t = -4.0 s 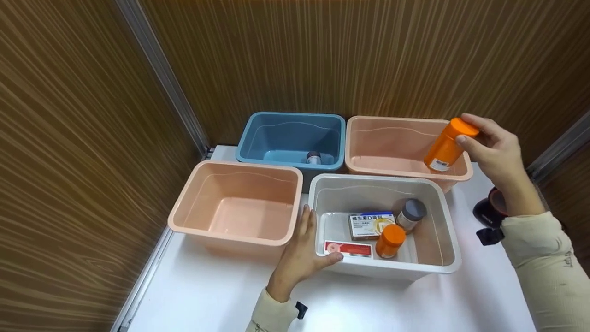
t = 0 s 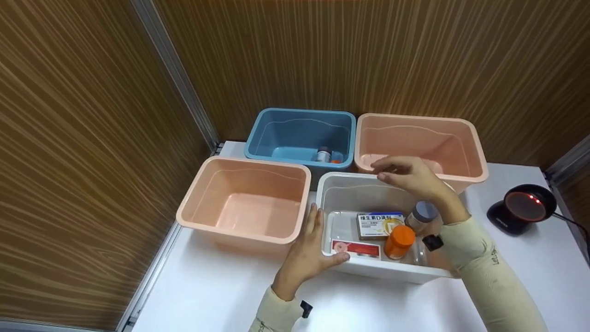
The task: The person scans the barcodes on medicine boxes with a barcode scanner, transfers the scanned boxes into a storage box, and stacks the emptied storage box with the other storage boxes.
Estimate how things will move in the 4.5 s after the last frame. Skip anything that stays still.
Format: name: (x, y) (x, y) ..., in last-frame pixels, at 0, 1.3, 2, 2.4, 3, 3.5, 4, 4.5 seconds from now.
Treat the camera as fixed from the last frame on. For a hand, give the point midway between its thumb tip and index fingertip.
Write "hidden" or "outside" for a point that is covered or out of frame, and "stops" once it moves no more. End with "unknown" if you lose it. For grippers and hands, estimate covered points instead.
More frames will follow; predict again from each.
orange plastic bottle: (399, 243) (399, 243) (383, 240) (389, 244) (389, 244) (389, 244) (388, 243) (379, 235)
right hand: (380, 171) (379, 211) (374, 211) (374, 213) (374, 219) (373, 226) (371, 227) (370, 222)

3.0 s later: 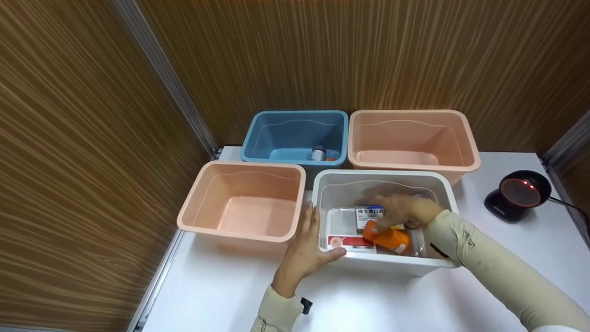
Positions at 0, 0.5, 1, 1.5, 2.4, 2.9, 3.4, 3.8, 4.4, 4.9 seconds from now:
orange plastic bottle: (386, 238) (386, 238) (385, 237) (375, 229) (384, 182) (419, 165) (462, 157) (493, 160) (523, 180) (531, 199)
right hand: (371, 213) (370, 221) (368, 222) (366, 217) (389, 170) (425, 150) (468, 144) (502, 145) (528, 164) (541, 195)

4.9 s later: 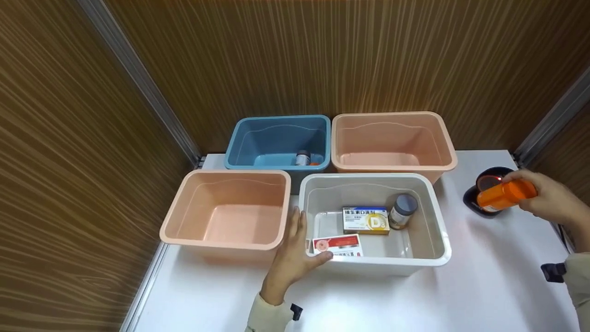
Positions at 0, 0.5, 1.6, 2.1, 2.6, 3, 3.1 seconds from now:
orange plastic bottle: (505, 195) (507, 198) (498, 206) (498, 190) (462, 152) (412, 142) (402, 139)
right hand: (514, 191) (515, 191) (508, 192) (507, 173) (470, 134) (418, 125) (408, 122)

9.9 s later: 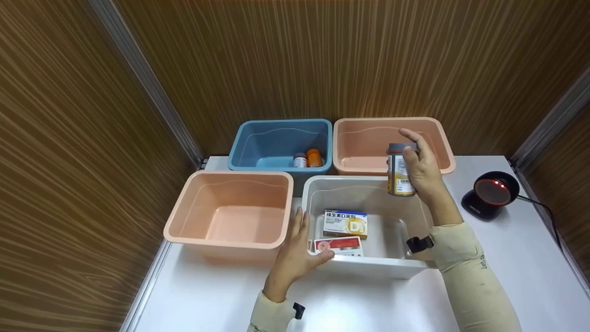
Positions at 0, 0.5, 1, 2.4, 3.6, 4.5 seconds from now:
gray-capped supplement bottle: (401, 170) (413, 171) (441, 169) (482, 194) (498, 198) (501, 196)
right hand: (406, 135) (412, 143) (447, 141) (485, 174) (508, 182) (506, 185)

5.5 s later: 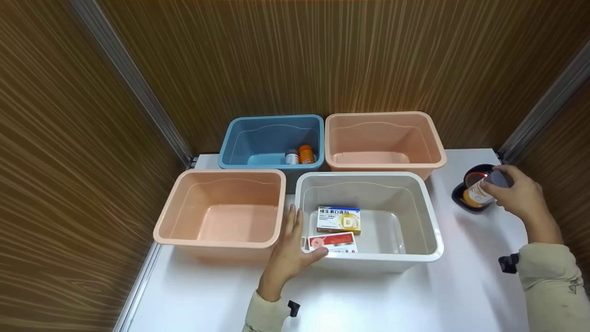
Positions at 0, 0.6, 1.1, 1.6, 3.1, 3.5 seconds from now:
gray-capped supplement bottle: (486, 189) (483, 188) (486, 192) (489, 189) (419, 134) hidden
right hand: (493, 174) (488, 172) (485, 176) (492, 175) (423, 115) unknown

